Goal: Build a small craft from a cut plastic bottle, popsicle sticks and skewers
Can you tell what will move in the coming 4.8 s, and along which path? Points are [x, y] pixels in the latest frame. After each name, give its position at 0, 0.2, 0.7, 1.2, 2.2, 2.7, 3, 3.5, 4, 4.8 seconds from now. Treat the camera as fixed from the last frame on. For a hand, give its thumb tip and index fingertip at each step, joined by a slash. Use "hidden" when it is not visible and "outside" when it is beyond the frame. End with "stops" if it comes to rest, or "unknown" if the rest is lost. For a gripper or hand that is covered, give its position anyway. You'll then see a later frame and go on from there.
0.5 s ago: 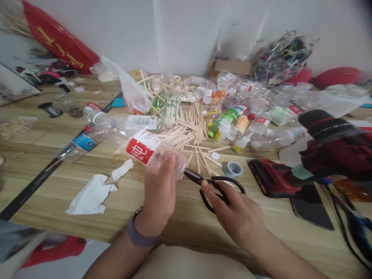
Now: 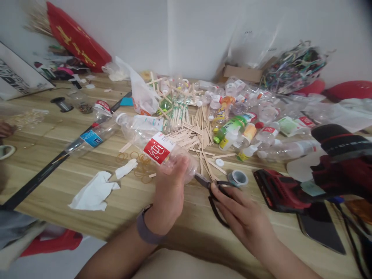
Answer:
clear plastic bottle with red and white label: [159, 149] [170, 143] [173, 141] [173, 142] [173, 143] [171, 143] [171, 146] [173, 144] [171, 146] [188, 147]
black scissors: [219, 195] [226, 222] [221, 230] [222, 193] [227, 226] [230, 219] [223, 204] [222, 225] [226, 205] [208, 210]
left hand: [189, 155]/[183, 152] [192, 163]/[194, 157] [191, 164]/[197, 154] unknown
right hand: [221, 200]/[209, 189] [236, 220]/[212, 216] [223, 231]/[197, 219] [223, 203]/[208, 187] [235, 227]/[208, 207] [229, 223]/[205, 202] [221, 211]/[209, 189] [234, 225]/[208, 205] [224, 213]/[212, 189] [212, 217]/[199, 198]

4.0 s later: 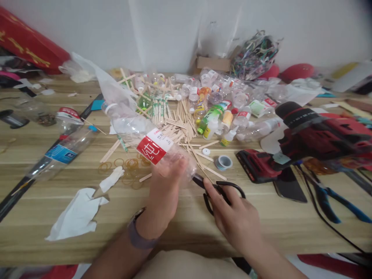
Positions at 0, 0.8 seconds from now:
clear plastic bottle with red and white label: [155, 146] [173, 144]
black scissors: [217, 191] [203, 199]
left hand: [186, 157]/[180, 153] [166, 134]/[178, 136]
right hand: [216, 199]/[203, 179] [207, 204]/[193, 190]

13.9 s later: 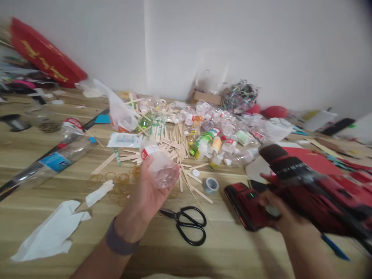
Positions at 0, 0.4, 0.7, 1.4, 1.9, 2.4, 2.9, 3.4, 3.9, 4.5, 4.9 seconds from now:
clear plastic bottle with red and white label: [158, 164] [156, 170] [158, 167] [153, 173] [158, 168] [154, 165] [153, 166] [154, 166] [152, 164] [146, 158] [145, 159]
black scissors: [185, 222] [185, 222] [185, 222] [184, 221] [202, 214] [200, 202] [202, 200] [202, 200] [202, 200] [197, 206] [196, 200]
red and black cordless drill: hidden [274, 179] [270, 177] [261, 173] stops
left hand: [154, 157]/[163, 156] [153, 166]/[160, 162] [153, 163]/[160, 163] [142, 163]/[155, 163] [145, 158]/[160, 157] [145, 156]/[162, 156] [143, 158]/[161, 156] [142, 156]/[161, 155] [149, 156]/[160, 156] [164, 161]/[162, 159] [164, 162]/[162, 159]

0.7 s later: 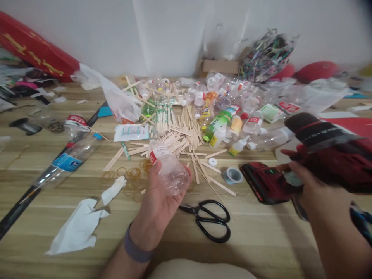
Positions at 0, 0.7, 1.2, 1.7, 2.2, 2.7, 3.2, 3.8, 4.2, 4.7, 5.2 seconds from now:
clear plastic bottle with red and white label: [168, 164] [163, 172] [167, 166] [162, 165] [161, 165] [163, 166] [160, 164] [151, 158] [150, 160] [146, 159] [140, 153]
black scissors: [206, 217] [204, 216] [232, 228] [226, 210] [228, 208] [228, 206] [229, 205] [221, 212] [218, 203] [214, 193] [210, 194]
red and black cordless drill: [315, 162] [305, 159] stops
left hand: [161, 160]/[170, 159] [149, 161]/[163, 160] [151, 156]/[169, 153] [150, 155]/[171, 153] [148, 157]/[169, 153] [146, 156]/[169, 151] [154, 155]/[169, 153] [174, 161]/[171, 156] [174, 162]/[171, 156] [175, 162]/[172, 158] [170, 162]/[167, 152]

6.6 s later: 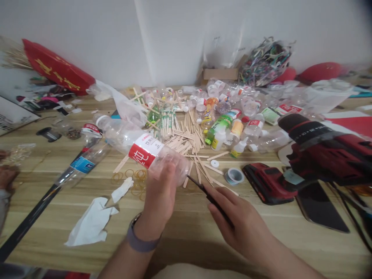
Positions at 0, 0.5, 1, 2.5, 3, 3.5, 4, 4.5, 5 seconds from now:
clear plastic bottle with red and white label: [146, 150] [155, 150] [149, 152] [149, 154] [150, 157] [146, 163] [145, 155] [148, 155] hidden
black scissors: [213, 201] [213, 218] [208, 206] [202, 222] [207, 226] [201, 195] [203, 203] [204, 222] [199, 201]
left hand: [173, 159]/[172, 152] [170, 162]/[176, 157] [172, 162]/[173, 155] [165, 163]/[171, 159] [163, 168]/[173, 163] [167, 161]/[168, 161] [162, 160]/[168, 157] [156, 163]/[169, 159] unknown
right hand: [208, 202]/[197, 189] [212, 191]/[192, 218] [208, 197]/[194, 207] [206, 199]/[186, 219] [209, 202]/[188, 226] [199, 206]/[195, 190] [196, 207]/[187, 201] [208, 196]/[184, 225] [196, 208]/[191, 194]

